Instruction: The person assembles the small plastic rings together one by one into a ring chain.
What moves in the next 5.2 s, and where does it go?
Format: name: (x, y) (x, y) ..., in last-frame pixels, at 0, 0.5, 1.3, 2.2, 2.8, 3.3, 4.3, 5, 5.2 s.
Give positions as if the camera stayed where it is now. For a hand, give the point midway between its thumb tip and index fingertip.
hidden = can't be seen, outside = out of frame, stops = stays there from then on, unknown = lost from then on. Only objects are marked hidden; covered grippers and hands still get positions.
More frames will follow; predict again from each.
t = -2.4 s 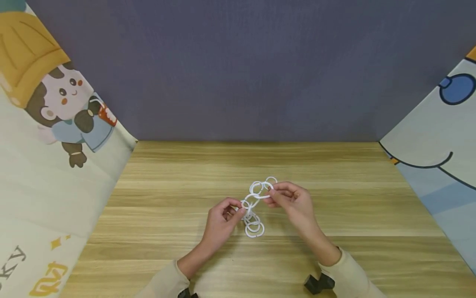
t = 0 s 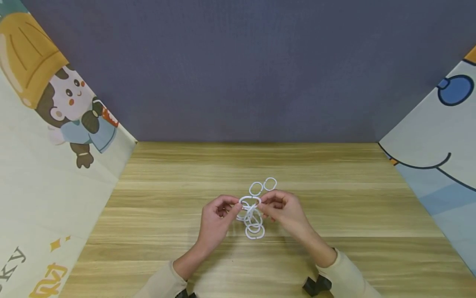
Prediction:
white plastic ring chain: (251, 217) (251, 217) (251, 217) (252, 217) (254, 208) stops
right hand: (261, 207) (271, 196) (279, 180) (278, 180) (278, 175) (279, 176) (279, 173) (274, 177) (271, 181)

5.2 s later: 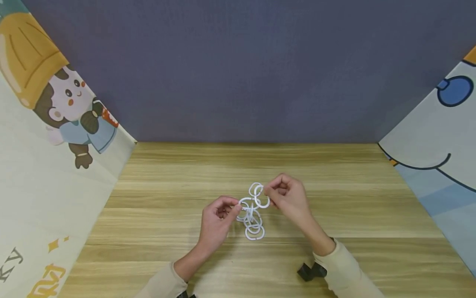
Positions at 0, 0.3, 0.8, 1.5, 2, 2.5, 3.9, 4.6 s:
white plastic ring chain: (251, 218) (251, 218) (252, 218) (256, 213) (255, 213) (256, 213) (255, 208) (255, 208)
white plastic C-ring: (262, 196) (259, 199) (259, 200) (265, 190) (264, 186) (262, 184) (253, 190) (251, 191)
left hand: (243, 207) (242, 207) (243, 207) (246, 202) (246, 203) (250, 206) (247, 196) (244, 194)
right hand: (268, 191) (266, 194) (265, 196) (271, 184) (271, 180) (271, 180) (263, 193) (263, 193)

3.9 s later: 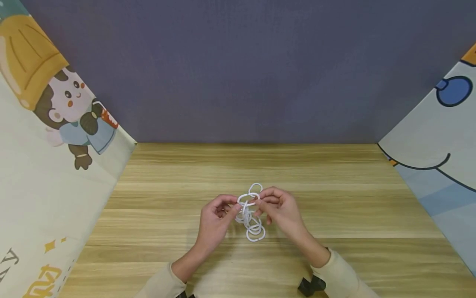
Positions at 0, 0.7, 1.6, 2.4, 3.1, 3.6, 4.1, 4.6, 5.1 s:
white plastic C-ring: (255, 190) (255, 190) (255, 190) (256, 189) (256, 194) (257, 195) (258, 191) (263, 184) (266, 180)
right hand: (259, 203) (259, 202) (265, 182) (259, 183) (258, 189) (261, 190) (264, 186) (270, 185) (274, 182)

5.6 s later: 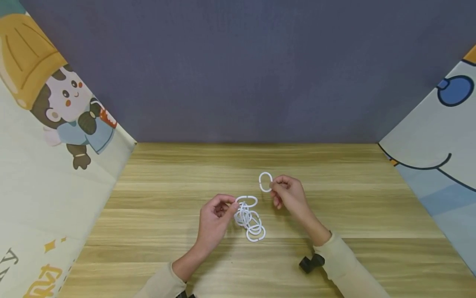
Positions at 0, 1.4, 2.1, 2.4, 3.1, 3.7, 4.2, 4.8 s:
white plastic C-ring: (246, 201) (245, 201) (245, 202) (245, 202) (249, 204) (262, 202) (270, 200) (273, 200)
white plastic C-ring: (266, 182) (253, 194) (255, 197) (259, 196) (262, 197) (273, 193) (282, 193) (287, 192)
left hand: (239, 205) (239, 205) (239, 205) (238, 205) (243, 210) (244, 225) (249, 238) (243, 237)
right hand: (273, 188) (262, 202) (263, 205) (267, 202) (268, 192) (279, 188) (289, 187) (293, 186)

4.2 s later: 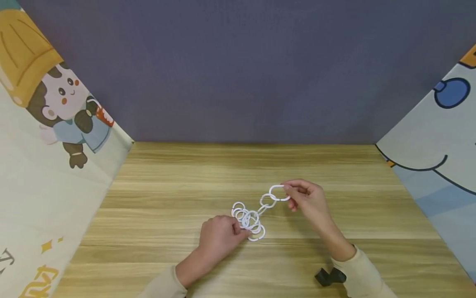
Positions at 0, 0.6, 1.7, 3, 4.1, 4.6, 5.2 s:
white plastic ring chain: (251, 219) (251, 218) (256, 214) (254, 212) (254, 196) (253, 191) (250, 183)
white plastic C-ring: (268, 200) (271, 200) (281, 199) (281, 199) (298, 190) (303, 187) (298, 183)
white plastic C-ring: (280, 193) (284, 193) (294, 192) (295, 192) (313, 187) (318, 183) (313, 182)
left hand: (247, 238) (240, 237) (228, 226) (238, 200) (200, 187) (184, 178) (180, 182)
right hand: (286, 188) (291, 186) (301, 186) (302, 186) (320, 182) (326, 178) (321, 179)

